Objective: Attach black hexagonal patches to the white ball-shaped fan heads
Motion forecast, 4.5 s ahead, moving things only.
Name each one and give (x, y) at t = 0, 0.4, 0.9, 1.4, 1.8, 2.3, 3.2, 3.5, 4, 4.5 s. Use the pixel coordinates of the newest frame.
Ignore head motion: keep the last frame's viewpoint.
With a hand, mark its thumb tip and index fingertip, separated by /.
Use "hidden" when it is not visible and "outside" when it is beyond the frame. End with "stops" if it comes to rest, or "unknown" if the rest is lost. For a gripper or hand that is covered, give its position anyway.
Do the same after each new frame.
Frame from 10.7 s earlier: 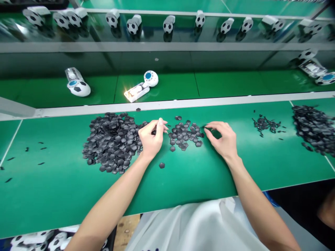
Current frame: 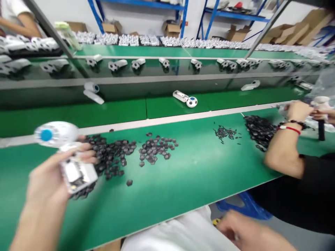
white handheld fan with ball-shaped head: hidden (137, 190) (152, 172) (148, 170) (151, 171) (152, 175) (164, 185) (168, 188) (170, 189) (169, 186)
black plastic patch: hidden hidden hidden hidden hidden hidden (174, 162) (169, 170) (167, 175) (167, 175)

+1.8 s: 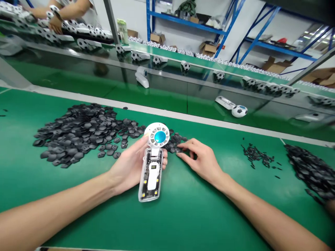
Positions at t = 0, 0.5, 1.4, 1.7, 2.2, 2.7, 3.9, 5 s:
white handheld fan with ball-shaped head: (153, 162) (153, 168) (164, 189) (169, 195) (171, 199) (170, 193) (170, 198) (168, 194)
black plastic patch: hidden hidden (188, 161) (177, 170) (172, 177) (172, 176) hidden (171, 178)
left hand: (154, 134)/(164, 147) (158, 140)/(164, 148) (178, 153)/(171, 152) (176, 154)/(177, 159) (174, 154)/(175, 161) (176, 154)/(177, 163) (176, 157)/(176, 166) (177, 153)/(176, 163)
right hand: (178, 153)/(176, 149) (183, 147)/(180, 150) (188, 157)/(190, 165) (178, 170)/(182, 178) (171, 178)/(176, 185) (166, 176)/(178, 182) (172, 166)/(178, 165) (187, 149)/(186, 153)

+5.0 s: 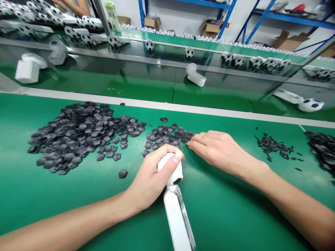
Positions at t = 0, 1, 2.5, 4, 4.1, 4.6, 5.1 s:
white handheld fan with ball-shaped head: (175, 201) (174, 199) (189, 164) (177, 157) (177, 157) (182, 165) (203, 181)
black plastic patch: hidden (181, 164) (204, 153) (182, 140) (182, 139) (186, 157) hidden
black plastic patch: hidden hidden hidden hidden hidden (212, 133) (209, 172)
left hand: (182, 152)/(182, 163) (177, 144)/(182, 159) (227, 128)/(198, 135) (189, 121)/(183, 127) (181, 113)/(183, 126) (201, 118)/(193, 134) unknown
right hand: (193, 145)/(191, 148) (180, 178)/(181, 159) (197, 163)/(208, 154) (207, 141)/(206, 149) (211, 143)/(206, 150) (206, 132)/(210, 140) (196, 183)/(215, 180)

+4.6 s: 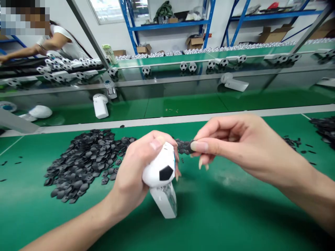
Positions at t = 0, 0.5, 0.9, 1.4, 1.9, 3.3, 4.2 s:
white handheld fan with ball-shaped head: (162, 181) (168, 195) (164, 189) (157, 193) (156, 191) (157, 196) (161, 192)
black plastic patch: (191, 146) (181, 186) (182, 186) (176, 189) hidden (168, 192) (166, 208)
left hand: (171, 138)/(176, 149) (175, 192)/(194, 176) (212, 190)/(193, 180) (200, 190)/(195, 195) (193, 187)/(185, 181) (165, 145)/(183, 171) (166, 158)/(185, 168)
right hand: (182, 147)/(192, 152) (162, 199)/(193, 192) (168, 202)/(195, 198) (182, 184)/(193, 189) (180, 199)/(190, 184) (157, 188)/(156, 171) (154, 239)/(155, 162)

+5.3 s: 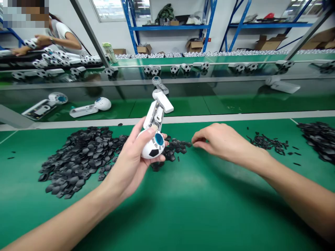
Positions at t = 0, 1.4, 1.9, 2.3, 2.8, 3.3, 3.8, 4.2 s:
white handheld fan with ball-shaped head: (154, 131) (156, 127) (154, 125) (153, 125) (151, 127) (141, 120) (151, 121) (152, 120)
black plastic patch: hidden (169, 151) (171, 152) (171, 150) (169, 153) (166, 156) (164, 159) (162, 151)
left hand: (158, 126)/(155, 119) (167, 128)/(171, 140) (173, 137)/(168, 137) (170, 131)/(168, 138) (173, 141)/(165, 138) (173, 144)/(161, 134) (182, 159)/(168, 142) (180, 155)/(166, 135)
right hand: (195, 141)/(193, 146) (163, 157)/(175, 155) (163, 157)/(177, 156) (163, 156)/(177, 156) (163, 156)/(177, 158) (170, 148)/(164, 145) (155, 190)/(146, 134) (153, 175)/(150, 129)

